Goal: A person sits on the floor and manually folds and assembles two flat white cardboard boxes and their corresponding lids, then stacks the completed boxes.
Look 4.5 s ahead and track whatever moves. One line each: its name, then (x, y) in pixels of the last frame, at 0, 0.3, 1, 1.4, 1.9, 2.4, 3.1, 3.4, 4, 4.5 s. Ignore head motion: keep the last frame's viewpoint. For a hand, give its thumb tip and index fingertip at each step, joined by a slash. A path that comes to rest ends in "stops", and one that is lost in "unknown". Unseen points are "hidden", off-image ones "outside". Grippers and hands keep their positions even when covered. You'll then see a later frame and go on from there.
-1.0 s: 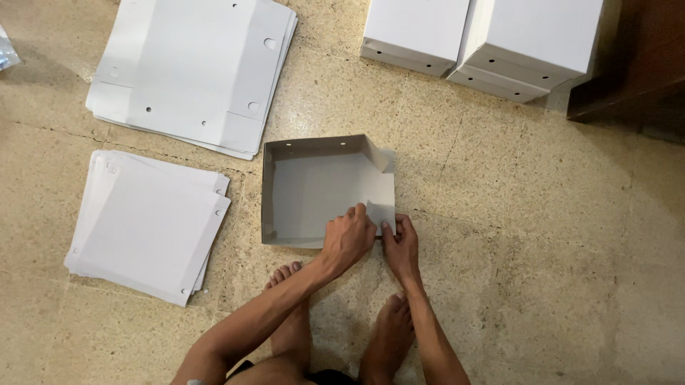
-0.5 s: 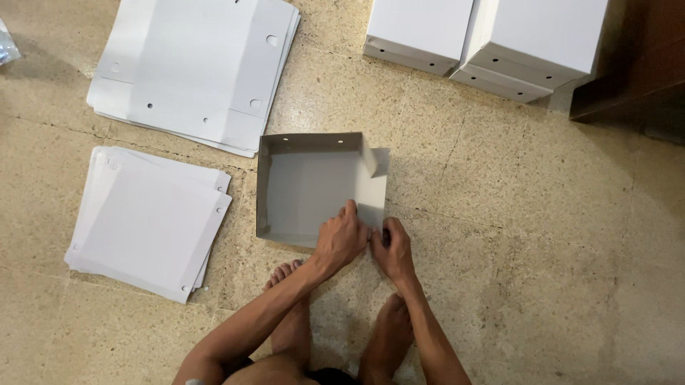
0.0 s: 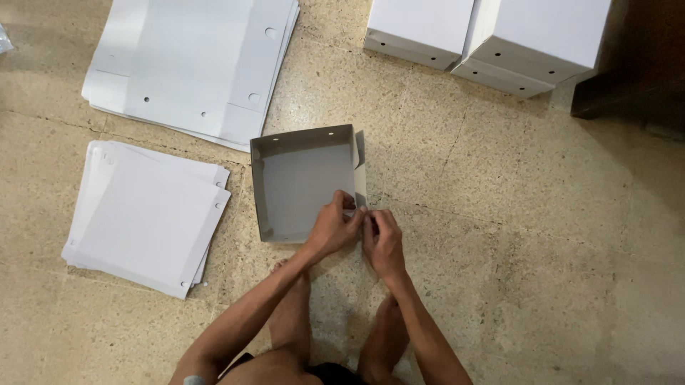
gray-lined white cardboard box lid: (308, 186) (306, 189) (309, 189) (310, 189) (311, 189) (314, 187) (331, 193) (330, 194) (330, 195) (327, 199)
left hand: (365, 209)/(353, 202) (363, 211)/(357, 211) (363, 214)/(360, 217) (358, 218)/(361, 213) (357, 219)/(361, 218) (359, 211)/(360, 208) (392, 176)/(392, 171) (388, 174)/(388, 172) (387, 181)/(387, 179) (389, 188)/(390, 184)
right hand: (368, 218)/(364, 219) (370, 213)/(368, 222) (365, 216)/(369, 224) (365, 217)/(364, 227) (360, 227)/(364, 226) (364, 222)/(370, 233) (373, 223)/(376, 239) (398, 175)/(390, 183) (388, 183)/(389, 191) (390, 186)/(386, 191)

